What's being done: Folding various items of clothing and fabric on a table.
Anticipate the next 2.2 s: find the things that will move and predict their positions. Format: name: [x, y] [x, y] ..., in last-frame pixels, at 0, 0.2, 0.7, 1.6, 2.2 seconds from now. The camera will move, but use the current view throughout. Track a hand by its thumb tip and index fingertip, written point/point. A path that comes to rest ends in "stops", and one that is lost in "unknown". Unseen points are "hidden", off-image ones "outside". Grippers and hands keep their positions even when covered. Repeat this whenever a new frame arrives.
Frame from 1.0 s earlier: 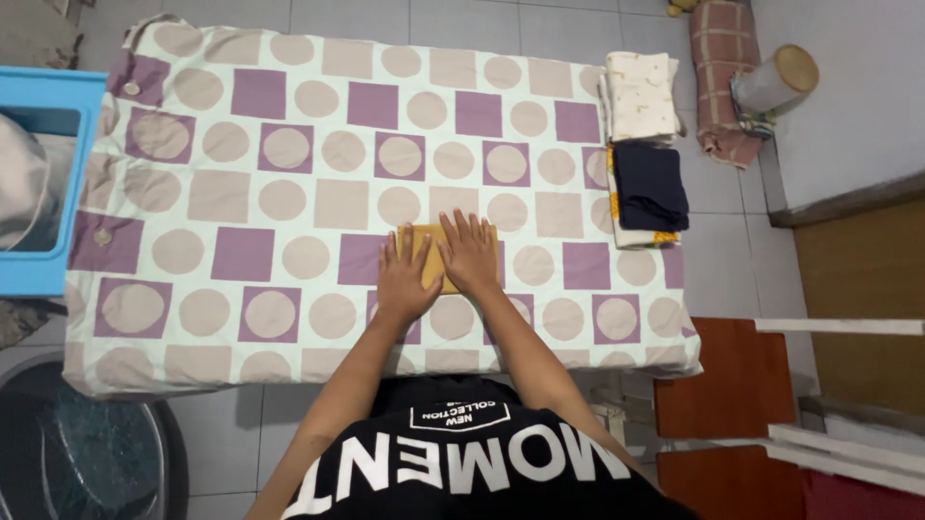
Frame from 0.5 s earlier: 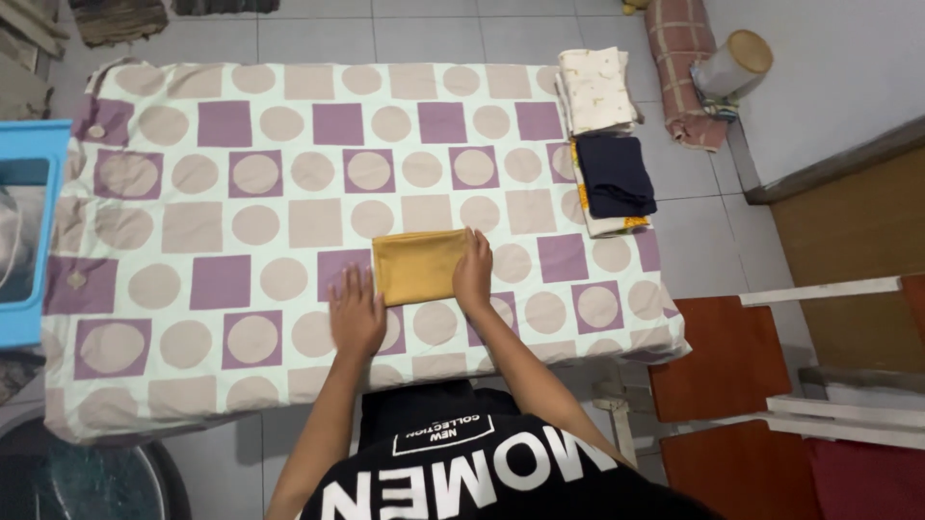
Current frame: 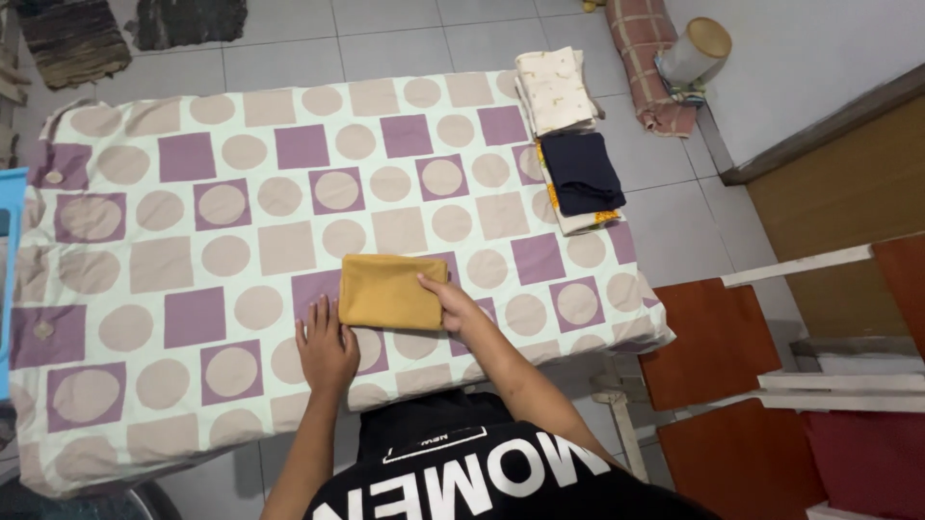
folded mustard yellow cloth: [392, 292] [414, 279] [613, 116] [591, 163] [597, 168]
right hand: [414, 272]/[416, 277] [446, 260]/[431, 267] [646, 139]/[622, 131] [604, 191]/[592, 194] [454, 301]/[448, 294]

